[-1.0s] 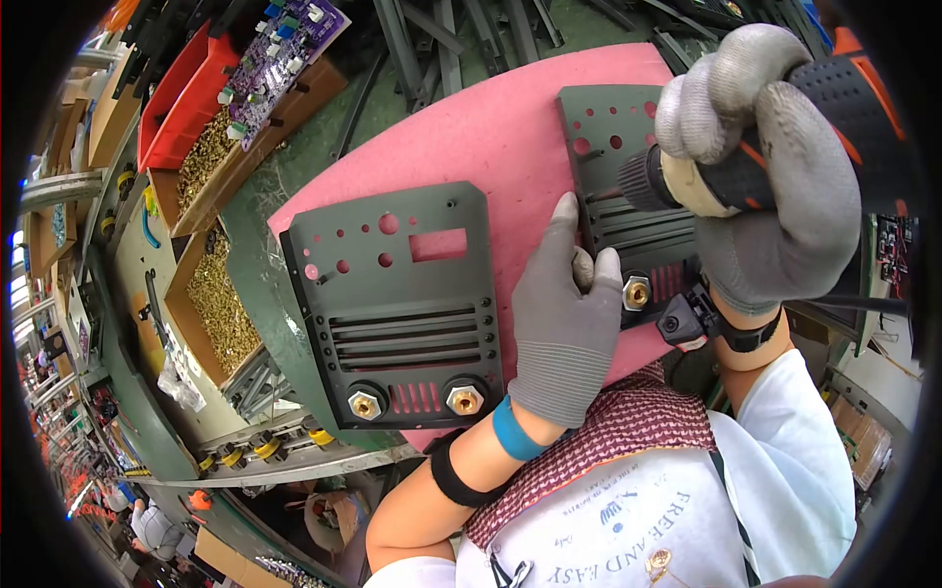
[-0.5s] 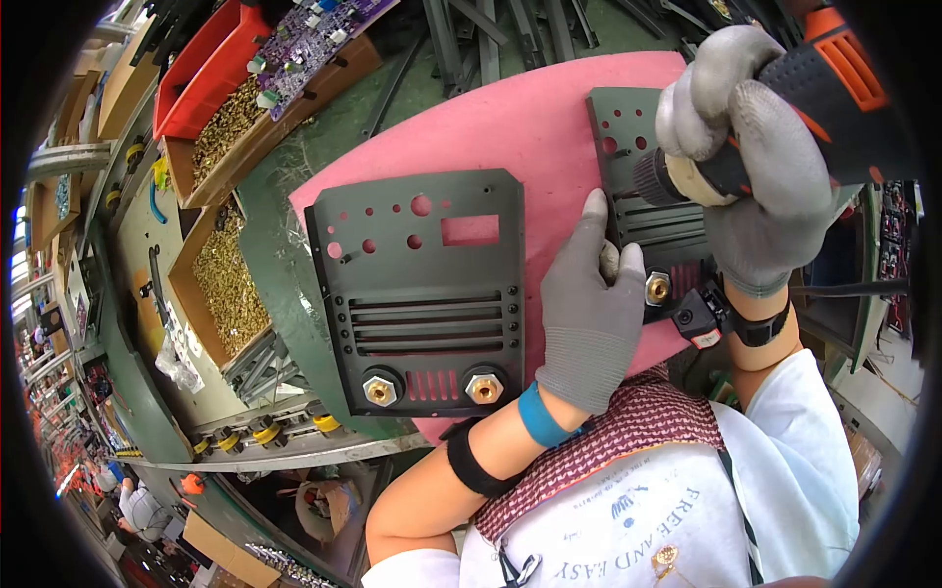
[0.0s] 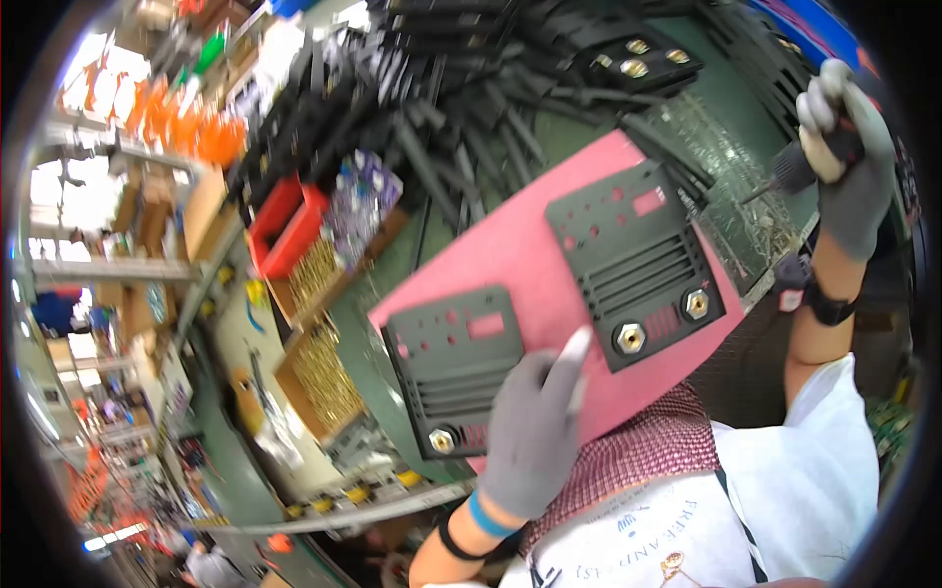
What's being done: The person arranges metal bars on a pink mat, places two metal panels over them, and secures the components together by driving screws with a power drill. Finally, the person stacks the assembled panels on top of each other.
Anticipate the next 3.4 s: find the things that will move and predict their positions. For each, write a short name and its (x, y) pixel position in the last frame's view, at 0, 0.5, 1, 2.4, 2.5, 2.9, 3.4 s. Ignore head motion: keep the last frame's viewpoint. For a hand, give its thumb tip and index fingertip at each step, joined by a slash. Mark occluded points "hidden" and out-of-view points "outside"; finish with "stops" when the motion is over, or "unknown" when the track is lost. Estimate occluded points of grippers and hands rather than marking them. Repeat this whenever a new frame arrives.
black and orange power drill: (835, 143) hidden outside hidden hidden hidden hidden
black metal panel with two brass sockets: (453, 367) (452, 390) (445, 459) (424, 506) (413, 527) stops
black metal panel with two brass sockets: (636, 265) (636, 265) (636, 296) (561, 391) stops
small stack of black metal panels: (449, 18) (449, 18) (449, 18) (437, 9) outside (620, 404) (714, 301)
left hand: (567, 388)/(575, 334) (512, 403)/(524, 383) (397, 474)/(399, 481) (490, 403)/(447, 354) (458, 404)/(432, 346) (504, 482)/(534, 397) (684, 467)/(649, 393)

